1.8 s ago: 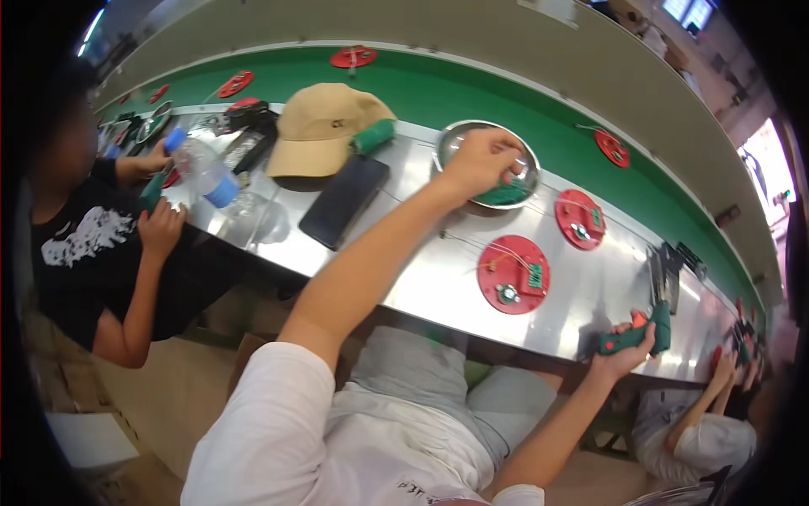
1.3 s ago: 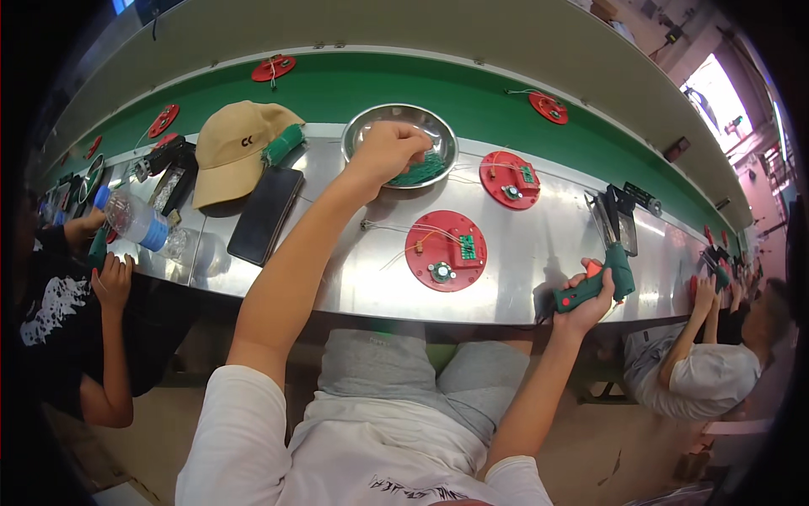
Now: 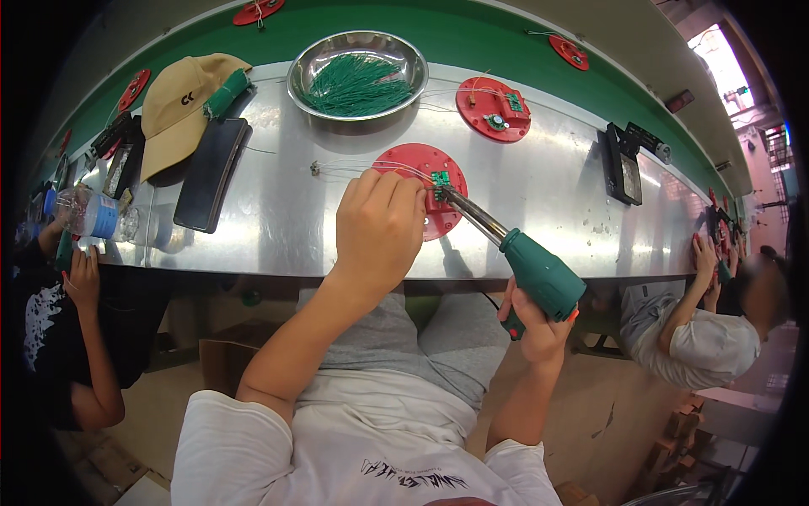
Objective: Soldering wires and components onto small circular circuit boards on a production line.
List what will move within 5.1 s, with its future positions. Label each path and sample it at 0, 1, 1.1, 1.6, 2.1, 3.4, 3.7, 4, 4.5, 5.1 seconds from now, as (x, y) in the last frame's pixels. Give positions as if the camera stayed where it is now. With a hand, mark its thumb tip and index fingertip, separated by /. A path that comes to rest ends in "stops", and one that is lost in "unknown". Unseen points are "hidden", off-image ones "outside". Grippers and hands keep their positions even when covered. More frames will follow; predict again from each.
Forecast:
green soldering gun: (536, 269) (554, 278) (548, 279) (549, 271) (683, 282) (611, 232) (612, 232) (612, 237) (612, 224) (613, 227)
red disc with circuit board: (258, 10) (258, 10) (258, 10) (258, 10) (258, 10) (361, 4) (384, 10) (465, 6) (400, 241) (390, 153)
left hand: (422, 196)/(418, 192) (419, 202)/(421, 193) (417, 203)/(420, 194) (417, 203)/(420, 194) (417, 207)/(419, 200) (400, 16)/(376, 4) outside outside (419, 172)/(423, 168) (343, 152)/(344, 126)
right hand: (516, 295)/(516, 263) (530, 302)/(536, 260) (524, 303)/(528, 264) (529, 296)/(528, 258) (665, 300)/(644, 253) (604, 230)/(591, 221) (606, 230)/(592, 220) (605, 230)/(590, 221) (604, 217)/(588, 211) (605, 226)/(585, 219)

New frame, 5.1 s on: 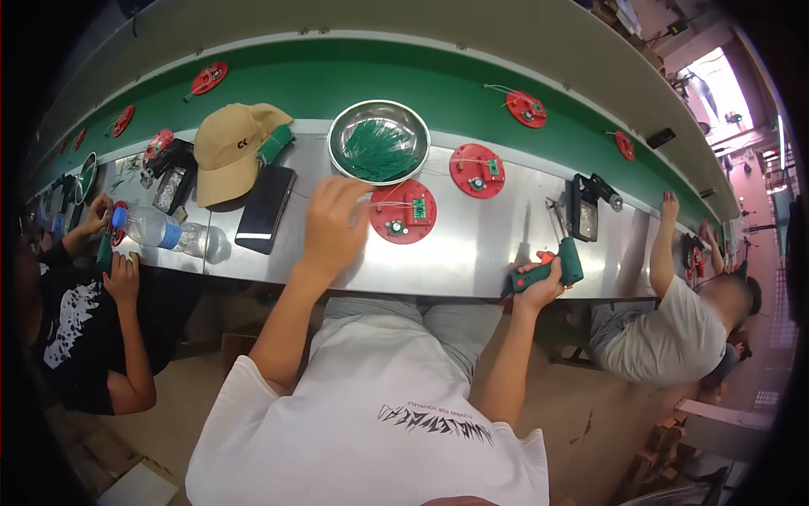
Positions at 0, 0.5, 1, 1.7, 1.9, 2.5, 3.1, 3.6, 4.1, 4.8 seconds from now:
green soldering gun: (568, 262) (572, 272) (571, 269) (529, 290) (485, 293) (475, 289) (497, 281) (504, 286) (481, 287) (506, 280)
left hand: (370, 208)/(372, 189) (387, 223)/(392, 215) (375, 163)/(373, 162) (383, 207)/(392, 202) (388, 226)/(389, 221) (389, 230)/(387, 230) (389, 229)/(387, 229) (375, 224)/(376, 218) (392, 227)/(396, 220) (394, 229)/(397, 222)
right hand: (561, 261)/(546, 255) (564, 269)/(550, 262) (563, 267)/(548, 259) (512, 295)/(511, 271) (466, 301)/(470, 276) (460, 301)/(457, 283) (474, 293)/(475, 273) (486, 296)/(484, 271) (465, 299)/(465, 278) (484, 290)/(483, 270)

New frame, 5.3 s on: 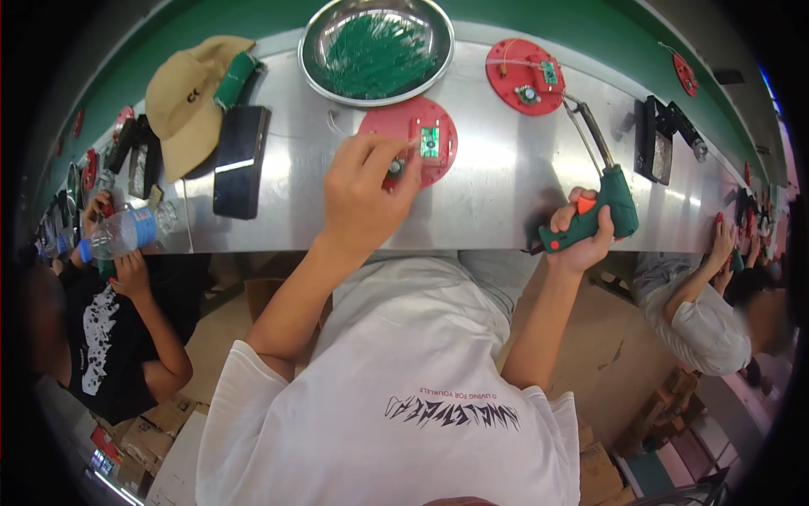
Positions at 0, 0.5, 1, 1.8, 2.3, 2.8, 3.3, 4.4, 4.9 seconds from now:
green soldering gun: (613, 202) (617, 218) (590, 198) (592, 197) (604, 203) (606, 207) (610, 216) (603, 212) (545, 265)
red disc with circuit board: (408, 142) (534, 46) (667, 32) stops
red disc with circuit board: (196, 13) (196, 13) outside outside (463, 192) (440, 171) stops
thin green wire: hidden hidden hidden hidden hidden hidden (386, 40) (390, 30) (445, 176)
left hand: (417, 166)/(413, 142) (519, 80)/(522, 50) outside outside (448, 175)/(470, 147) (382, 74)/(379, 66) (376, 57)/(377, 49) (378, 30)/(384, 22) (436, 187)/(441, 178)
right hand: (608, 211)/(585, 194) (609, 217)/(588, 203) (582, 197)/(566, 188) (582, 193)/(570, 185) (591, 201)/(576, 190) (594, 205)/(580, 192) (600, 215)/(581, 198) (592, 214)/(577, 196) (518, 272)/(525, 250)

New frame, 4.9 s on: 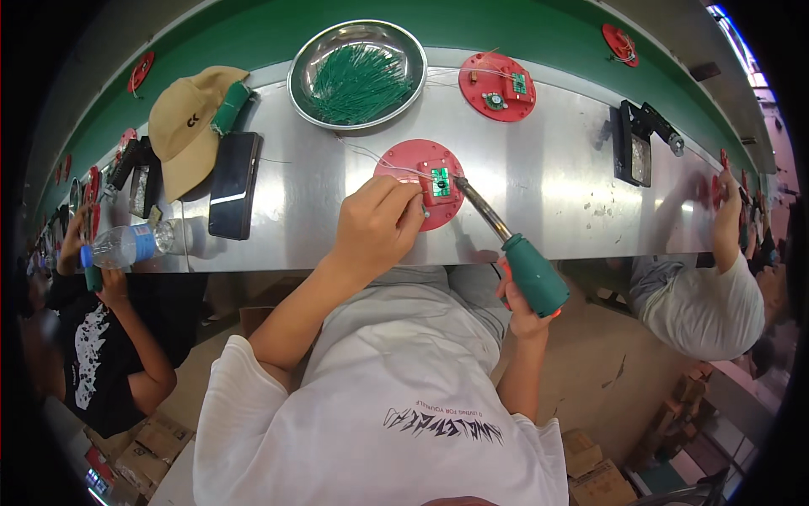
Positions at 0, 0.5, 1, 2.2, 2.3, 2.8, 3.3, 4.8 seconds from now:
green soldering gun: (532, 273) (525, 277) (534, 276) (531, 278) (533, 277) (556, 282) (569, 271) (599, 232)
red disc with circuit board: (497, 87) (497, 87) (497, 87) (497, 87) (497, 87) (497, 87) (497, 87) (461, 153)
left hand: (416, 200)/(421, 191) (421, 196)/(423, 189) (423, 195)/(423, 189) (421, 199)/(426, 189) (420, 200)/(425, 189) (421, 203)/(426, 193) (419, 201)/(425, 192) (476, 180)/(482, 133)
right hand: (505, 282)/(511, 259) (497, 290)/(503, 272) (508, 289)/(516, 252) (505, 294)/(508, 261) (507, 293)/(511, 260) (529, 291)/(530, 261) (546, 275)/(545, 247) (592, 228)/(573, 214)

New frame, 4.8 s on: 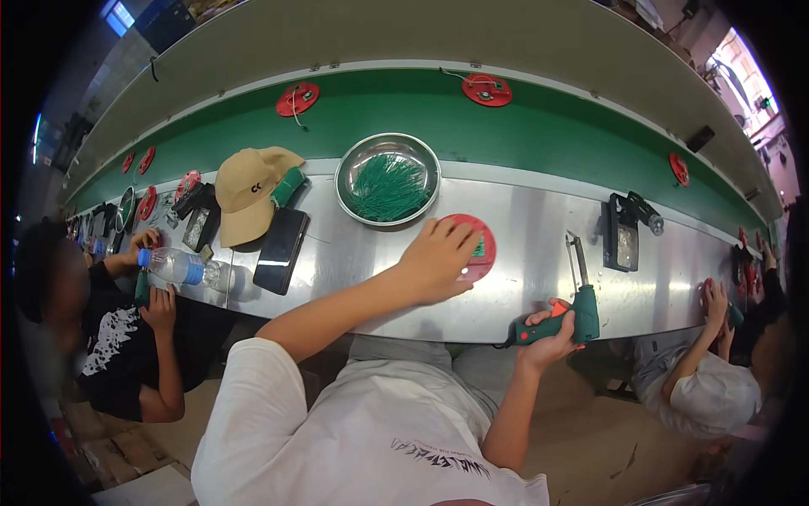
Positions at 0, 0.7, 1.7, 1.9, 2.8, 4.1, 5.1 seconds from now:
green soldering gun: (583, 314) (582, 312) (532, 333) (525, 331) (543, 328) (547, 334) (530, 331)
red disc with circuit board: (463, 249) (445, 252) stops
thin green wire: hidden (395, 172) (448, 253) (447, 256) (446, 256) (405, 242) (449, 254)
left hand: (475, 272)/(481, 232) (391, 179)/(388, 177) (440, 260)/(438, 256) (442, 261)/(438, 259) (441, 261)/(437, 260) (409, 248)/(404, 241) (444, 240)/(438, 235)
right hand: (576, 311)/(560, 300) (573, 310)/(561, 298) (510, 340)/(516, 319) (505, 341)/(509, 320) (520, 340)/(524, 313) (521, 344)/(527, 317) (509, 343)/(510, 322)

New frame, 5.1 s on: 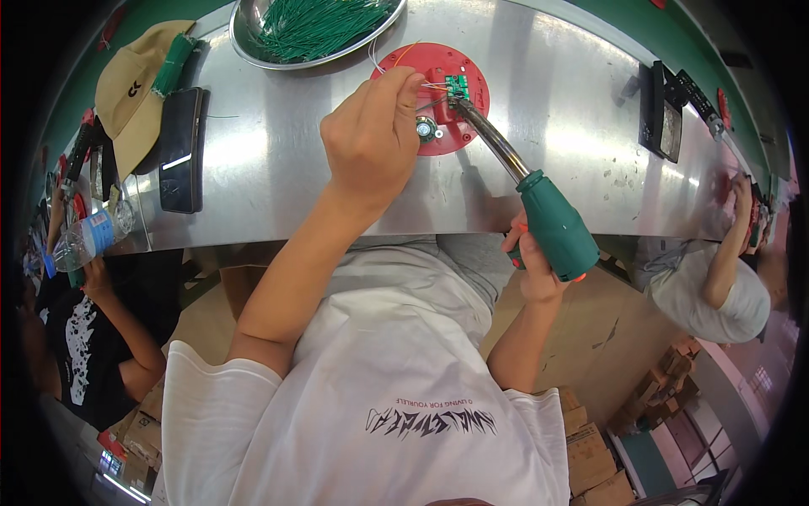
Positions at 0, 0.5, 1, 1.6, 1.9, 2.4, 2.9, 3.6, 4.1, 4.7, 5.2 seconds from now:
green soldering gun: (555, 223) (565, 225) (569, 217) (598, 224) (601, 224) (616, 219) (636, 189) (625, 175) (632, 156) (640, 159) (646, 164)
red disc with circuit board: (430, 99) (430, 99) (430, 99) (430, 99) (430, 99) (454, 89) outside stops
red disc with circuit board: hidden hidden hidden hidden hidden hidden outside (530, 50) (480, 108) stops
left hand: (421, 79)/(410, 72) (420, 77)/(407, 71) (420, 76)/(408, 70) (420, 75)/(410, 71) (422, 77)/(410, 72) (447, 99)/(440, 52) outside (487, 18)/outside (301, 4)/outside (302, 132)/(304, 99) (306, 151)/(304, 142)
right hand: (524, 236)/(526, 205) (533, 239)/(532, 211) (538, 232)/(533, 206) (570, 231)/(563, 198) (576, 229)/(572, 195) (595, 224)/(589, 190) (630, 194)/(612, 172) (617, 172)/(602, 156) (624, 152)/(609, 138) (631, 155)/(616, 141) (651, 161)/(628, 145)

